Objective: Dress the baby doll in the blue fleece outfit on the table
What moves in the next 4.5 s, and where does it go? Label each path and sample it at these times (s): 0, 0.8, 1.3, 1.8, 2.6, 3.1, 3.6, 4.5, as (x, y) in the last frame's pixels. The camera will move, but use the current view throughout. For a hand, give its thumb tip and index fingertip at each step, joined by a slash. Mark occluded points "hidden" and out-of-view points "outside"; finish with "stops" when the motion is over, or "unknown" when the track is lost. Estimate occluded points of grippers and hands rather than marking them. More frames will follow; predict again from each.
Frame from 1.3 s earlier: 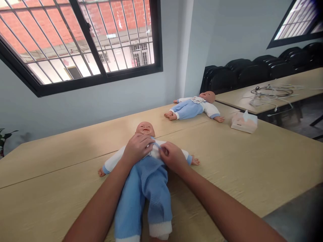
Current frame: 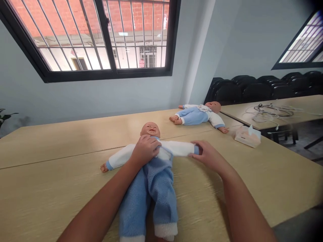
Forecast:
baby doll in white top: (150, 165) (151, 164) (150, 164) (151, 165) (158, 170) (157, 171) (157, 171) (160, 171)
blue fleece overalls: (149, 180) (149, 180) (149, 180) (150, 181) (157, 190) (157, 190) (157, 188) (163, 192)
left hand: (158, 146)/(160, 146) (155, 142)/(157, 143) (155, 143)/(155, 146) (170, 158)/(163, 153) (173, 158)/(162, 166) (169, 155)/(160, 162) (164, 152)/(156, 159) (174, 160)/(165, 167)
right hand: (188, 154)/(189, 144) (165, 153)/(161, 149) (166, 152)/(163, 148) (166, 148)/(164, 153) (180, 151)/(180, 151) (181, 165)/(182, 165) (183, 152)/(185, 159) (183, 149)/(184, 154)

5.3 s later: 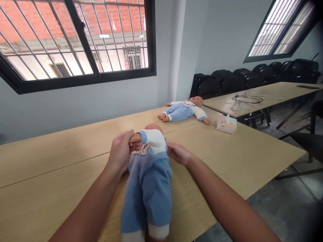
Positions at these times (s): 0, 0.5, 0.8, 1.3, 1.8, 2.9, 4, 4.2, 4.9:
baby doll in white top: (150, 167) (150, 166) (150, 166) (150, 166) (150, 166) (142, 159) (138, 163) (142, 158) (144, 155)
blue fleece overalls: (150, 183) (149, 181) (149, 181) (150, 181) (143, 170) (143, 170) (143, 170) (145, 169) (146, 164)

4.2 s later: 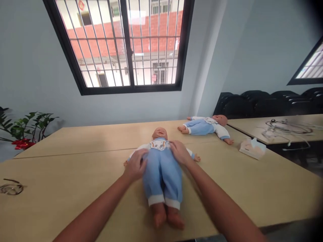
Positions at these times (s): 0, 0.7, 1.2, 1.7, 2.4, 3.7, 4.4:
left hand: (146, 161)/(149, 153) (152, 145)/(155, 143) (152, 148)/(154, 147) (152, 147)/(152, 148) (151, 152)/(152, 151) (148, 149)/(147, 149) (157, 186)/(163, 178)
right hand: (171, 145)/(168, 145) (169, 145)/(166, 144) (171, 147)/(168, 147) (173, 147)/(171, 147) (172, 149)/(172, 152) (172, 147)/(172, 151) (168, 173)/(167, 162)

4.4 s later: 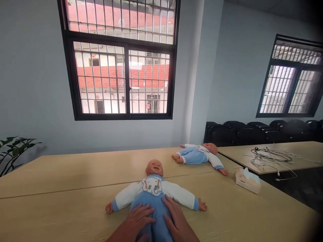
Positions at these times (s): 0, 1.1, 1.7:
baby doll in white top: (153, 202) (150, 208) (131, 212)
blue fleece overalls: (153, 214) (150, 227) (137, 222)
left hand: (149, 240)/(157, 225) (142, 237)/(143, 210) outside/(172, 238)
right hand: (163, 217)/(161, 201) (156, 228)/(156, 202) (160, 186)/(145, 192)

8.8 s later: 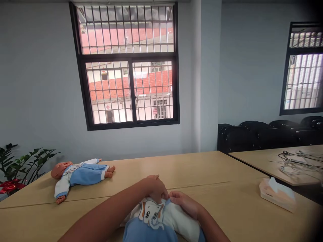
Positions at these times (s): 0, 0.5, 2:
left hand: (159, 203)/(165, 203) (151, 195)/(152, 193) (167, 195)/(170, 192)
right hand: (169, 199)/(171, 201) (172, 223)/(175, 216) (171, 220)/(172, 228)

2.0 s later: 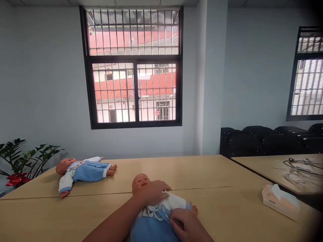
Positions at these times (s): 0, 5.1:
baby doll in white top: (151, 219) (147, 206)
blue fleece overalls: (152, 227) outside
left hand: (167, 196)/(170, 192) (30, 218)/(42, 207)
right hand: (170, 220)/(172, 228) (115, 227)/(111, 222)

